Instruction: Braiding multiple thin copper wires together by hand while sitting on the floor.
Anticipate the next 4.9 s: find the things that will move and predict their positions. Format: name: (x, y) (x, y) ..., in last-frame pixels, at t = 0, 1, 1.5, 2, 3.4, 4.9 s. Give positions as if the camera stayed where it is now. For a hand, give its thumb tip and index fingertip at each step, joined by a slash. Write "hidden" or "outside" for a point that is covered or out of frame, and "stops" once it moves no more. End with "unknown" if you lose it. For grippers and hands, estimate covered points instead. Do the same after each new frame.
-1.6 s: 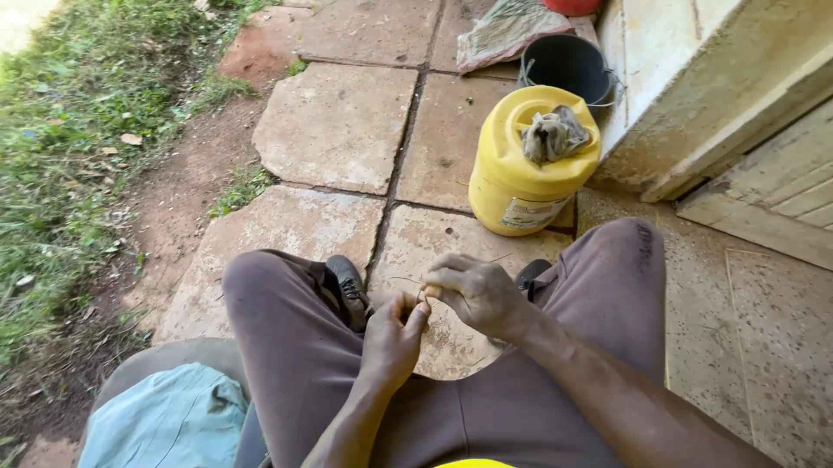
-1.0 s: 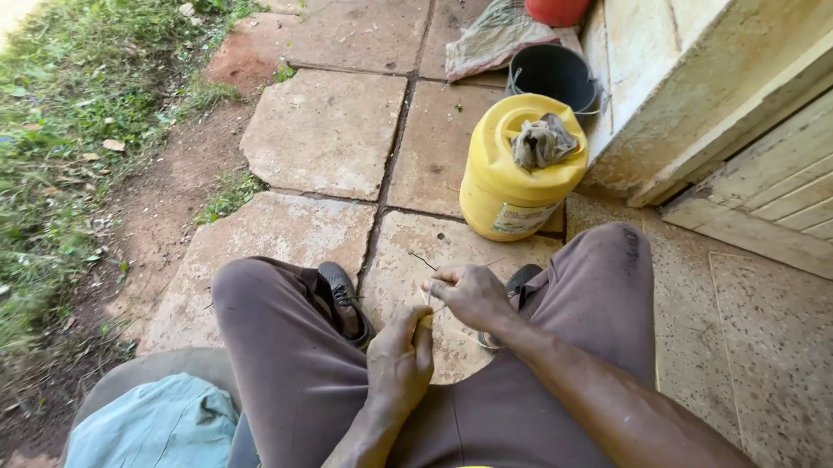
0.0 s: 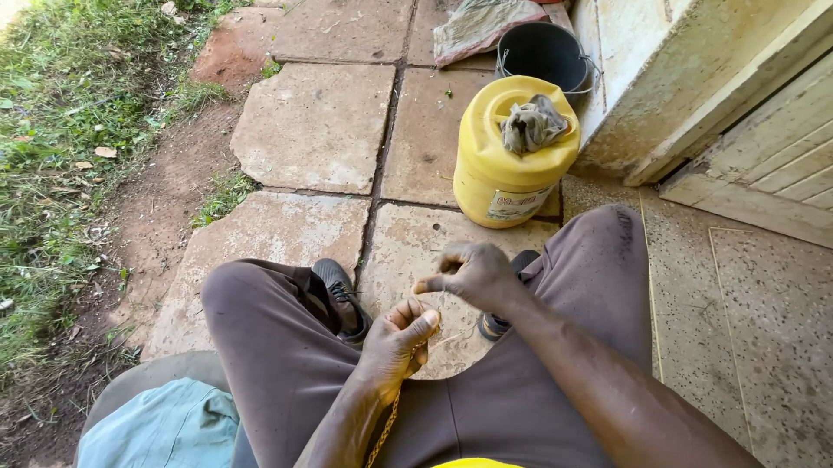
partly braided copper wires: (427, 325) (487, 365) (345, 408) (287, 444) (417, 308) (426, 332)
right hand: (420, 288)/(446, 282) (709, 55)/(706, 67) (559, 164)/(548, 192) (703, 113)/(720, 109) (419, 311)/(418, 301) (425, 319)/(431, 310)

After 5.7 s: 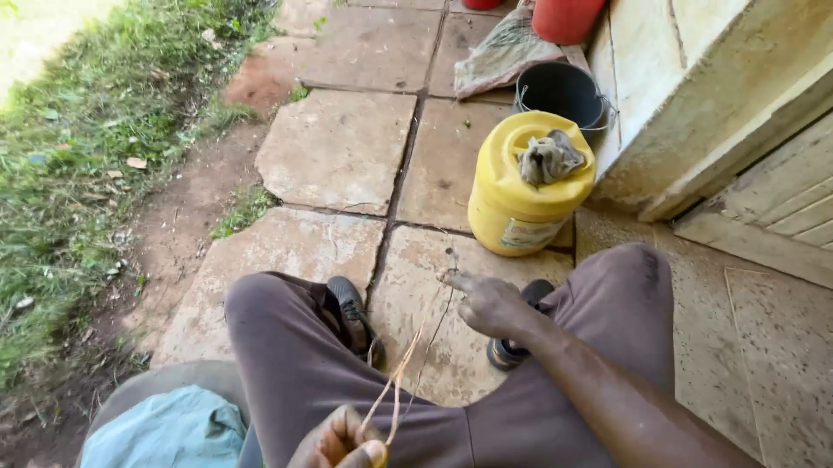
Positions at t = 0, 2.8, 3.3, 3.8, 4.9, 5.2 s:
partly braided copper wires: (396, 380) (437, 391) (464, 369) (336, 375) (424, 338) (456, 359)
left hand: (376, 446)/(366, 446) (372, 461)/outside unknown
right hand: (469, 305)/(451, 277) (503, 208)/(508, 207) (639, 108)/(649, 121) (679, 136)/(686, 141) (425, 306)/(423, 305) (588, 176)/(575, 165)

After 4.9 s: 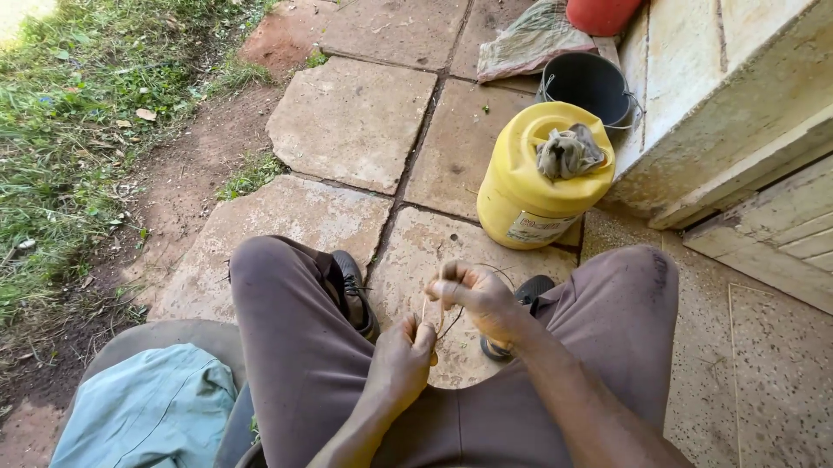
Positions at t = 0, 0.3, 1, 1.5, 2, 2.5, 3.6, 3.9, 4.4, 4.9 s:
partly braided copper wires: (436, 319) (465, 342) (436, 377) (355, 365) (355, 377) (359, 400) (397, 382) (392, 376) (352, 384) (369, 437)
left hand: (432, 328)/(434, 348) (441, 350)/(435, 372) (380, 390)/(378, 400) (312, 384)/(314, 398) (295, 390)/(300, 394) (287, 375)/(262, 355) (501, 245)/(504, 253) (409, 221)/(411, 209) (261, 357)/(263, 363) (341, 428)/(333, 414)
right hand: (440, 287)/(438, 286) (617, 174)/(606, 161) (816, 218)/(791, 190) (801, 145)/(789, 143) outside/(824, 152) (586, 188)/(569, 187) (526, 260)/(510, 273) (726, 194)/(683, 199) (727, 198)/(732, 184) (713, 49)/(691, 37)

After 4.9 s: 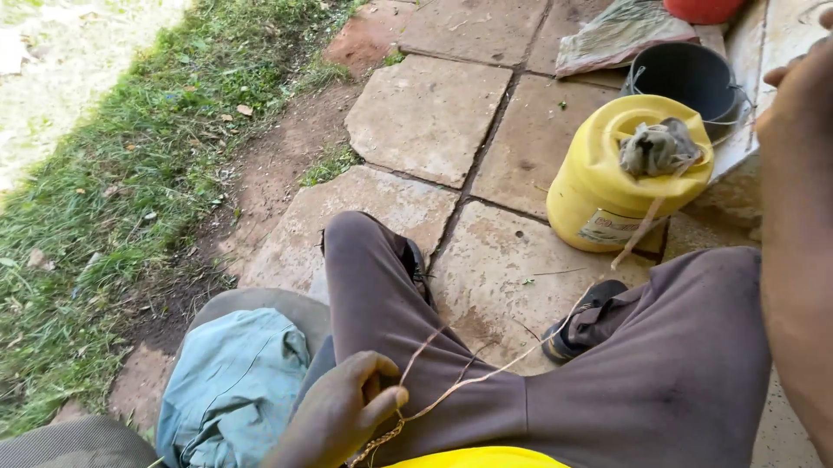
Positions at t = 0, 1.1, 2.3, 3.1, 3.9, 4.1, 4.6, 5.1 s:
partly braided copper wires: (423, 411) (476, 311) (490, 300) (498, 283) (495, 279) (503, 284) (507, 288) (519, 324)
left hand: (398, 398)/(391, 385) (472, 296)/(470, 294) (494, 313)/(506, 327) (494, 270)/(499, 272) (481, 285)/(492, 276) (496, 292)/(498, 286) (499, 283)/(498, 277) (525, 327)/(521, 339)
right hand: outside/(822, 20) (494, 303)/(510, 305) (497, 294)/(501, 293) (512, 261)/(517, 273) (511, 270)/(511, 266) (516, 279)/(515, 278) (516, 274)/(522, 277) (516, 305)/(526, 288)

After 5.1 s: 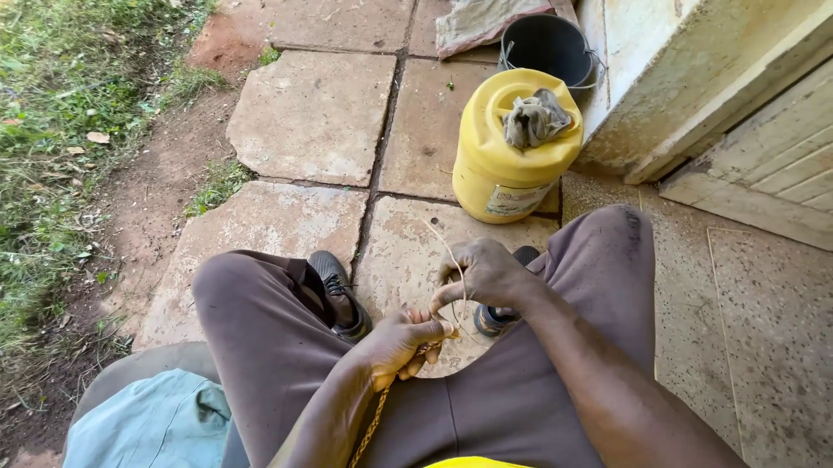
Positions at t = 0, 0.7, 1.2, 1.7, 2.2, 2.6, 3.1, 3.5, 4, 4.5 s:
partly braided copper wires: (442, 328) (424, 300) (430, 291) (437, 310) (426, 311) (410, 303) (419, 293) (418, 292) (420, 314) (431, 314)
left hand: (449, 329)/(447, 341) (428, 310)/(426, 322) (425, 310)/(425, 290) (432, 297)/(445, 284) (419, 299)/(423, 304) (401, 293)/(408, 302) (413, 301)/(419, 303) (415, 303)/(419, 299) (414, 294)/(423, 287) (430, 310)/(439, 302)
right hand: (436, 309)/(442, 289) (429, 299)/(428, 294) (438, 277)/(441, 279) (442, 272)/(438, 262) (428, 288)/(433, 290) (437, 316)/(421, 313) (425, 285)/(421, 281) (425, 280)/(425, 279) (427, 285)/(425, 280) (444, 286)/(446, 287)

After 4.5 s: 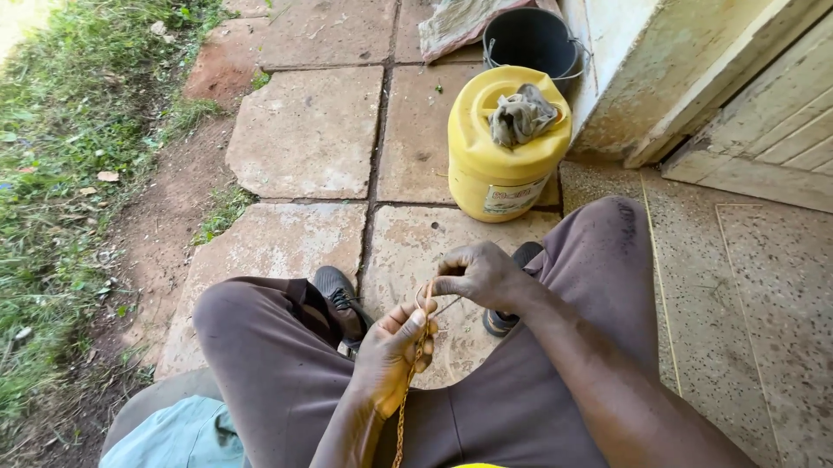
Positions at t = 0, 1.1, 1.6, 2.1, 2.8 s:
partly braided copper wires: (424, 319) (400, 357) (358, 345) (412, 338) (447, 352)
left hand: (422, 315)/(432, 306) (358, 429)/(350, 439) (317, 419)/(316, 424) (405, 368)/(400, 377) (436, 354)/(423, 355)
right hand: (434, 289)/(437, 290) (477, 213)/(474, 171) (499, 219)/(478, 214) (453, 278)/(431, 258) (531, 152)/(539, 146)

